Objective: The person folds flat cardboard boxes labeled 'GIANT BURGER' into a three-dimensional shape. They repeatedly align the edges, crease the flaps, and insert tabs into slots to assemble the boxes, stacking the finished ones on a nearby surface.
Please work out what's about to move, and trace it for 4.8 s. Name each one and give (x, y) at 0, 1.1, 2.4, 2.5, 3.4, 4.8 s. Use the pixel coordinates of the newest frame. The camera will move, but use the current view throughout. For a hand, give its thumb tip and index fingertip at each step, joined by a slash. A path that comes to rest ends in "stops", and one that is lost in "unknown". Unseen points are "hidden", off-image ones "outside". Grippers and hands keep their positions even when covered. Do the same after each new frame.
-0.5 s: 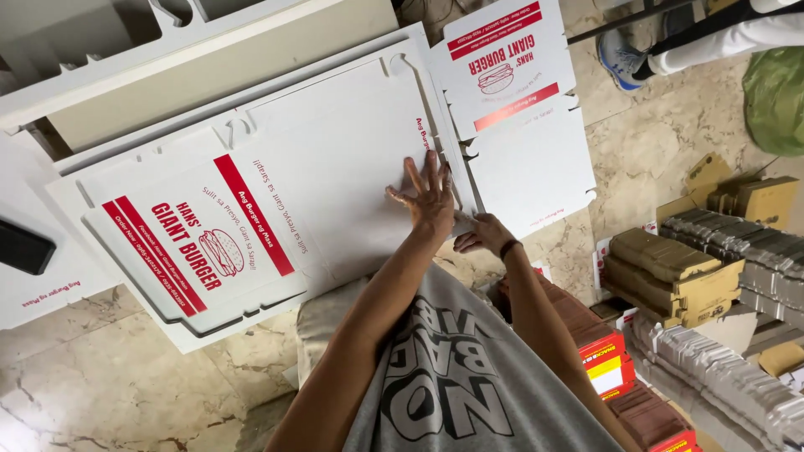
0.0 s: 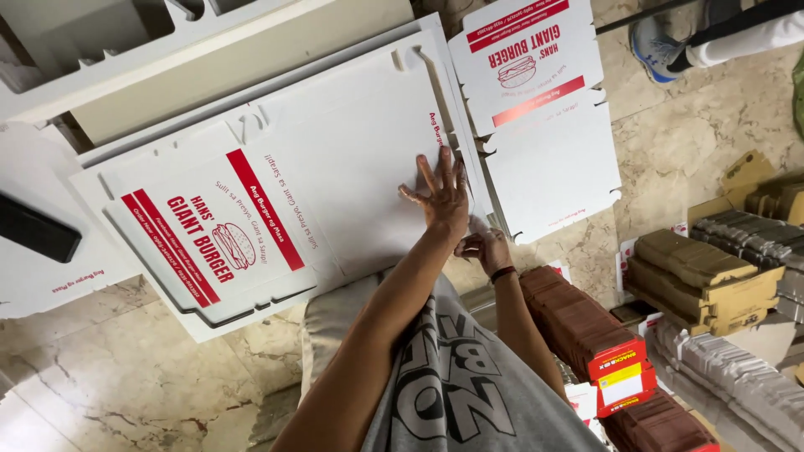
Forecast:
large flat white GIANT BURGER die-cut cardboard sheets: (289, 183) (286, 183) (318, 198) (315, 193) (330, 183) (331, 184)
left hand: (446, 213)/(460, 165) (445, 211)/(458, 170) (332, 264)/(345, 217) (335, 259)/(346, 212) (315, 252)/(312, 223) (204, 286)/(210, 300)
right hand: (473, 217)/(469, 229) (484, 204)/(476, 219) (350, 265)/(345, 286) (353, 260)/(352, 273) (360, 261)/(359, 265) (453, 128)/(472, 133)

